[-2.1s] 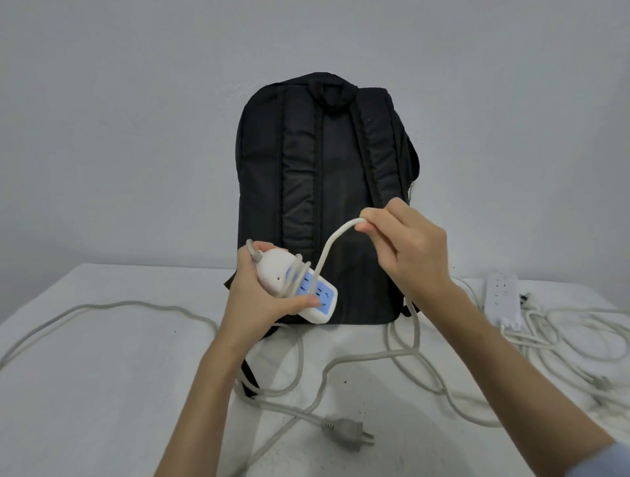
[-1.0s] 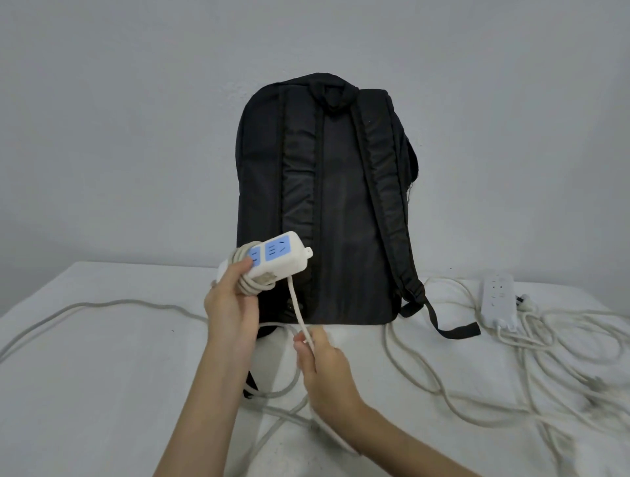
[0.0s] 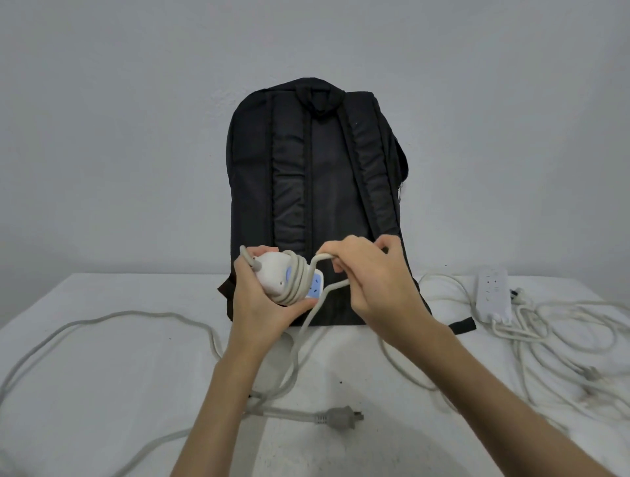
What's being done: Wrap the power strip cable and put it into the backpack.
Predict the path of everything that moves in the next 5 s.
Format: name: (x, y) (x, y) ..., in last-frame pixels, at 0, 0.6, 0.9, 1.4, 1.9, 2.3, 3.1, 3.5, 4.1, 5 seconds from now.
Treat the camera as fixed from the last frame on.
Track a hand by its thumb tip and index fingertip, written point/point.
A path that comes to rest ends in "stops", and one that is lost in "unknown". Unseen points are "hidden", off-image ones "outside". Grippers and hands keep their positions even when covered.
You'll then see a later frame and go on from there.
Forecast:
white and blue power strip with grey cable: (288, 278) (250, 272) (244, 277) (272, 297) (234, 269) (253, 272) (294, 279) (287, 270) (289, 264) (262, 264)
left hand: (322, 301)/(273, 253) (268, 273)/(220, 252) (265, 277)/(217, 259) (267, 292)/(260, 270) (232, 253)/(199, 258) (267, 262)/(219, 255) (288, 275)/(272, 248) (269, 257)/(286, 250) (275, 249)/(274, 244) (248, 261)/(255, 254)
right hand: (351, 262)/(319, 254) (373, 249)/(375, 228) (375, 253)/(378, 249) (388, 237)/(403, 261) (299, 358)/(333, 374) (264, 390)/(310, 388) (334, 243)/(338, 253) (304, 299)/(302, 271) (283, 285)/(289, 258) (303, 315)/(305, 319)

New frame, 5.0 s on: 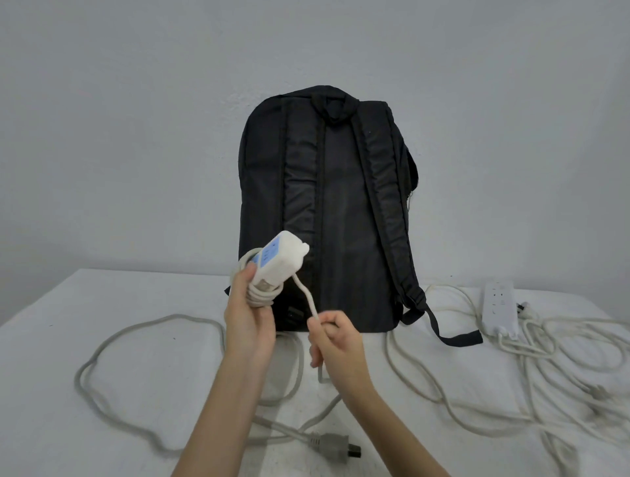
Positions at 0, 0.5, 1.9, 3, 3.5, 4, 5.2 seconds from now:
white and blue power strip with grey cable: (271, 268) (283, 286) (270, 276) (284, 278) (263, 281) (296, 286) (306, 277)
left hand: (257, 264)/(265, 257) (300, 284)/(249, 267) (303, 285)/(233, 254) (283, 271)/(283, 254) (270, 270)/(228, 277) (300, 282)/(269, 266) (319, 294)/(280, 253)
right hand: (309, 320)/(312, 324) (301, 349)/(315, 350) (354, 293)/(342, 277) (368, 275)/(378, 288) (305, 348)/(328, 370) (319, 276)/(336, 304) (338, 249)/(346, 272)

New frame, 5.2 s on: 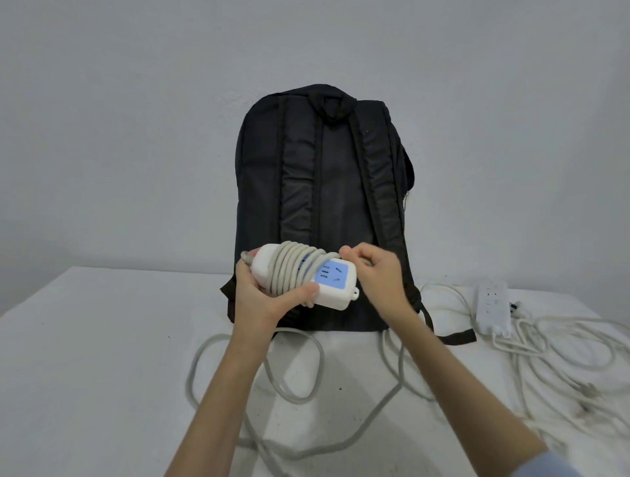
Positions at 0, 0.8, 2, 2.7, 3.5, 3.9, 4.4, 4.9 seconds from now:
white and blue power strip with grey cable: (303, 274) (251, 268) (313, 281) (303, 278) (308, 284) (317, 273) (319, 272) (300, 277)
left hand: (317, 292)/(277, 251) (262, 264)/(224, 271) (339, 309)/(290, 256) (328, 304)/(271, 249) (331, 315)/(286, 245) (344, 303)/(278, 238) (356, 304)/(293, 226) (309, 270)/(281, 240)
right hand: (336, 248)/(343, 270) (316, 302)/(315, 314) (325, 263)/(324, 280) (367, 261)/(380, 268) (336, 288)/(321, 289) (344, 272)/(343, 285) (341, 281)/(333, 272) (329, 278)/(323, 275)

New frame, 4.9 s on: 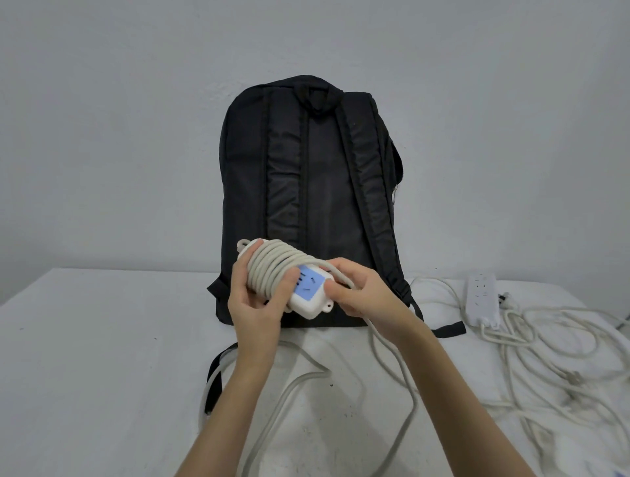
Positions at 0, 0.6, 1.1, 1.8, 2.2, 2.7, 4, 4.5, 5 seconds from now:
white and blue power strip with grey cable: (286, 275) (290, 276) (247, 280) (291, 286) (318, 294) (276, 279) (295, 286) (276, 281) (323, 286)
left hand: (295, 268)/(266, 238) (297, 269)/(269, 240) (242, 266)/(222, 266) (310, 289)/(287, 255) (337, 319)/(310, 256) (283, 272)/(257, 245) (329, 300)/(303, 260) (308, 283)/(260, 253) (357, 312)/(314, 256)
right hand: (316, 275)/(311, 272) (318, 263)/(319, 280) (289, 331)/(287, 337) (303, 302)/(336, 306) (319, 284)/(348, 281) (356, 296)/(346, 295) (331, 336)/(350, 346) (312, 344)/(332, 359) (356, 288)/(349, 302)

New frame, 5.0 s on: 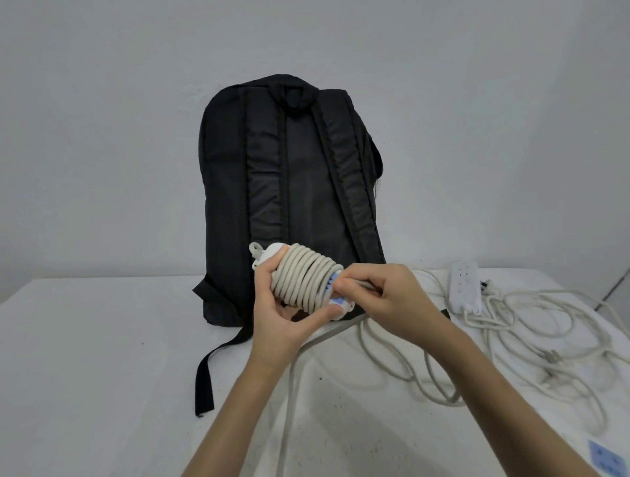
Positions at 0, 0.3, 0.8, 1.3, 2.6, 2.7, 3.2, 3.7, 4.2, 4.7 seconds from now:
white and blue power strip with grey cable: (304, 280) (276, 273) (267, 281) (268, 277) (286, 277) (292, 279) (270, 282) (245, 276) (254, 278) (240, 272)
left hand: (338, 304)/(295, 252) (317, 293)/(273, 243) (291, 295)/(260, 249) (280, 270)/(249, 252) (302, 285)/(267, 242) (308, 286)/(272, 241) (276, 274)/(251, 249) (233, 261)/(239, 256) (273, 268)/(225, 253) (234, 259)/(233, 257)
right hand: (336, 280)/(330, 295) (329, 329)/(330, 310) (368, 261)/(364, 270) (302, 309)/(321, 338) (318, 257)/(335, 254) (314, 253)/(342, 250) (318, 300)/(324, 280) (314, 352)/(301, 313) (309, 304)/(312, 276) (352, 289)/(337, 297)

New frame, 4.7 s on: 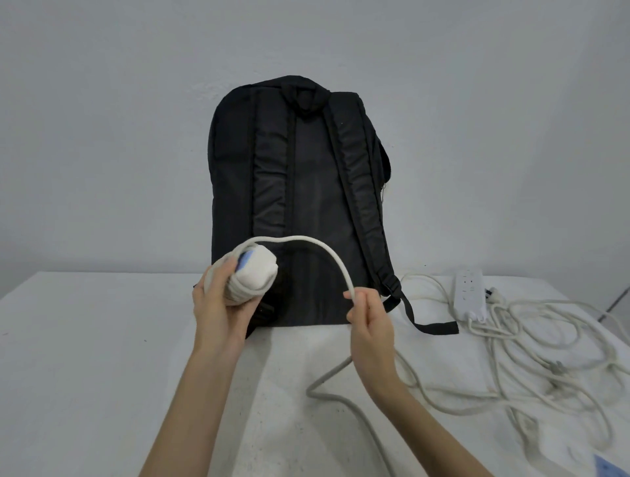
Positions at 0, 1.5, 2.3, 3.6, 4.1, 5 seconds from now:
white and blue power strip with grey cable: (246, 272) (310, 298) (290, 288) (315, 293) (314, 297) (376, 259)
left hand: (241, 259)/(239, 257) (317, 303)/(305, 258) (282, 274)/(271, 254) (312, 287)/(301, 259) (334, 310)/(276, 240) (337, 177)/(297, 134)
right hand: (359, 293)/(343, 300) (321, 281)/(340, 268) (321, 314)/(310, 309) (313, 261)/(325, 261) (325, 269)/(316, 292) (383, 252)/(368, 243)

